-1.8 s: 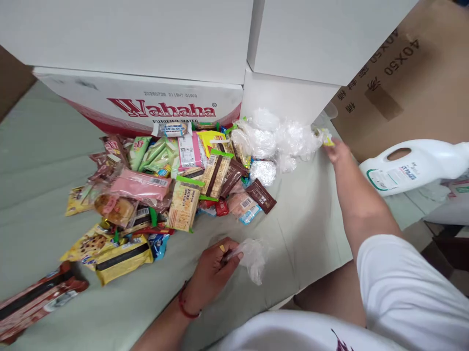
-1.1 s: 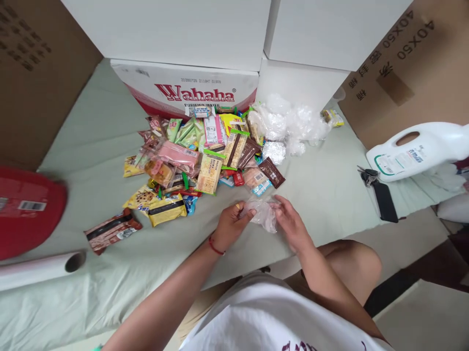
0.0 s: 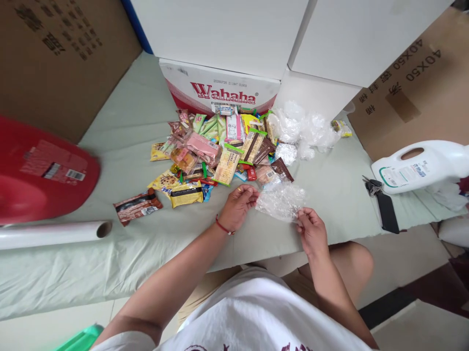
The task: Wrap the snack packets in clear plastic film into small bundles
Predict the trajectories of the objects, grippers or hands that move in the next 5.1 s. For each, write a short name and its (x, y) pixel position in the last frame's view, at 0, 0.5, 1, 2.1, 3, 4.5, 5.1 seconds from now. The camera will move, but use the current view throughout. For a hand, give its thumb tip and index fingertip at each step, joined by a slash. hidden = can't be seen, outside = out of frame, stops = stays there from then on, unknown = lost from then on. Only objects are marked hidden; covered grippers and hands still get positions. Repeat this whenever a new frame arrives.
clear plastic film sheet: (280, 202) (279, 211) (267, 215) (277, 227) (283, 250) (264, 231) (263, 243)
left hand: (256, 189)/(254, 192) (269, 208)/(265, 214) (270, 202)/(261, 197) (232, 208)/(219, 210) (235, 280)/(234, 246) (240, 216)/(239, 199) (243, 228)/(244, 209)
right hand: (299, 211)/(299, 212) (298, 213)/(296, 210) (277, 232)/(272, 231) (313, 206)/(313, 204) (282, 205)/(284, 208) (300, 237)/(299, 232) (267, 183)/(256, 171)

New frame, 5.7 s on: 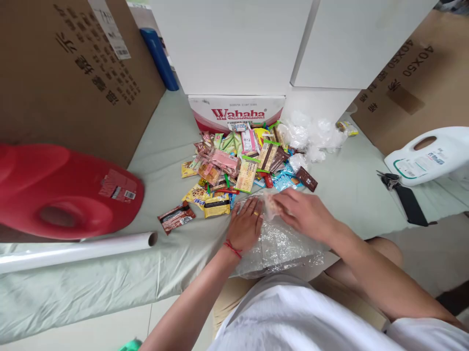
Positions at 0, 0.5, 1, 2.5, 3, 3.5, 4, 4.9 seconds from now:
small peach-colored snack packet with barcode: (273, 205) (273, 210) (272, 214) (272, 214) (272, 214) (272, 214) (275, 217) (276, 233)
round pastry in pink and clear packet: (210, 173) (207, 174) (234, 165) (276, 191) stops
small beige and black snack packet: hidden hidden hidden hidden (278, 134) (293, 171) (297, 185) (297, 185)
left hand: (259, 216)/(262, 203) (253, 218)/(260, 209) (251, 218)/(262, 204) (251, 218)/(263, 206) (251, 217)/(262, 205) (249, 218)/(263, 209) (274, 231)/(284, 222) (243, 220)/(251, 212)
right hand: (280, 210)/(272, 200) (205, 185)/(208, 177) (232, 173)/(229, 171) unknown

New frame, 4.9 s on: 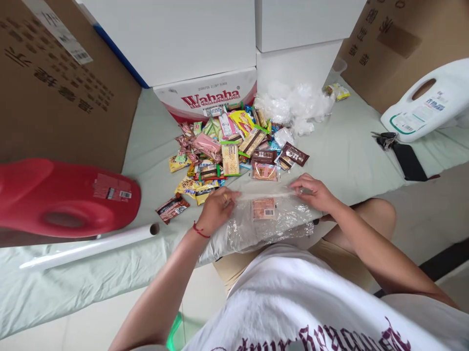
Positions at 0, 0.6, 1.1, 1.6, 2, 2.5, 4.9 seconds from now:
clear plastic film sheet: (268, 216) (266, 221) (260, 214) (258, 213) (259, 213) (273, 207) (355, 127)
small peach-colored snack packet with barcode: (264, 209) (262, 211) (263, 208) (261, 210) (261, 210) (263, 204) (355, 127)
left hand: (232, 201)/(239, 194) (244, 244)/(256, 232) (261, 256)/(264, 224) (235, 212)/(228, 208) (237, 210)/(235, 213) (272, 219)/(275, 203) (327, 199)/(328, 204)
right hand: (294, 193)/(288, 190) (296, 232)/(289, 231) (280, 196)/(282, 203) (283, 195)/(279, 194) (261, 220)/(253, 216) (288, 198)/(289, 187) (354, 124)/(359, 125)

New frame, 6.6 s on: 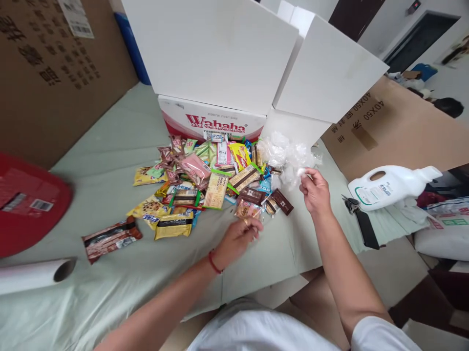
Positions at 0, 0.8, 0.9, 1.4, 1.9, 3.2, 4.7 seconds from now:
clear plastic film sheet: (292, 178) (260, 229) (255, 231) (253, 226) (255, 217) (254, 217) (246, 282)
left hand: (260, 230)/(261, 234) (248, 226)/(244, 228) (246, 222)/(240, 224) (244, 215)/(236, 218) (250, 223)/(246, 215) (237, 210)/(232, 223) (214, 273)/(203, 244)
right hand: (302, 176)/(302, 174) (272, 216)/(273, 216) (273, 217)/(274, 218) (267, 235)/(271, 216) (259, 231)/(257, 232) (256, 230)/(277, 211) (275, 258)/(273, 253)

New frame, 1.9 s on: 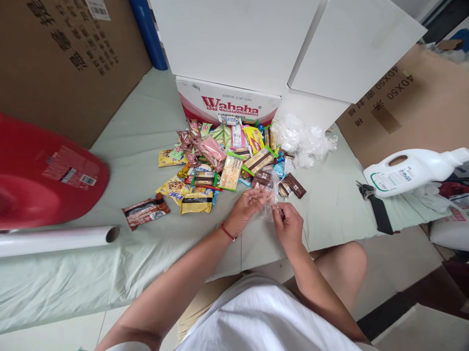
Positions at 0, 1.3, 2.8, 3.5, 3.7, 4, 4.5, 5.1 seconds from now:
clear plastic film sheet: (270, 195) (269, 195) (264, 247) (259, 238) (257, 241) (256, 236) (249, 221) (256, 227)
left hand: (266, 199)/(261, 194) (254, 188)/(249, 201) (238, 239)/(226, 214) (239, 213)/(234, 224) (246, 219)/(244, 228) (243, 220)/(238, 230) (213, 200)/(203, 200) (244, 226)/(243, 217)
right hand: (274, 208)/(272, 210) (272, 208)/(292, 191) (292, 229)/(289, 226) (281, 193)/(281, 193) (256, 222)/(256, 217) (277, 205)/(277, 211) (282, 199)/(289, 200) (281, 206)/(285, 208)

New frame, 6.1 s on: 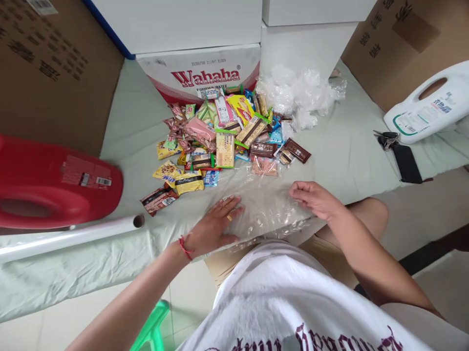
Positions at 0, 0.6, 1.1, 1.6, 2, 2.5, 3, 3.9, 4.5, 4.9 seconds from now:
round pastry in pink and clear packet: (265, 166) (265, 166) (257, 165) (268, 164) (264, 159) (259, 190) (259, 190) (251, 197) (251, 210) (253, 207)
long pink snack packet: (199, 133) (199, 133) (199, 133) (199, 133) (199, 133) (199, 133) (194, 130) (254, 193) (255, 205) (257, 203)
clear plastic film sheet: (264, 207) (264, 201) (278, 209) (264, 208) stops
left hand: (238, 238)/(245, 209) (241, 201)/(242, 191) (250, 213)/(250, 196) (246, 208)/(247, 192) (245, 198)/(245, 183) (244, 197)/(245, 182) (244, 197)/(245, 182) (240, 196)/(245, 181) (236, 193)/(241, 180) (233, 189)/(238, 181)
right hand: (286, 192)/(294, 197) (302, 212)/(310, 215) (263, 170)/(261, 160) (273, 168)/(274, 160) (272, 167)/(269, 157) (245, 134)/(244, 131) (200, 140)/(205, 131) (257, 198)/(251, 186) (258, 214)/(257, 199) (256, 213)/(255, 194)

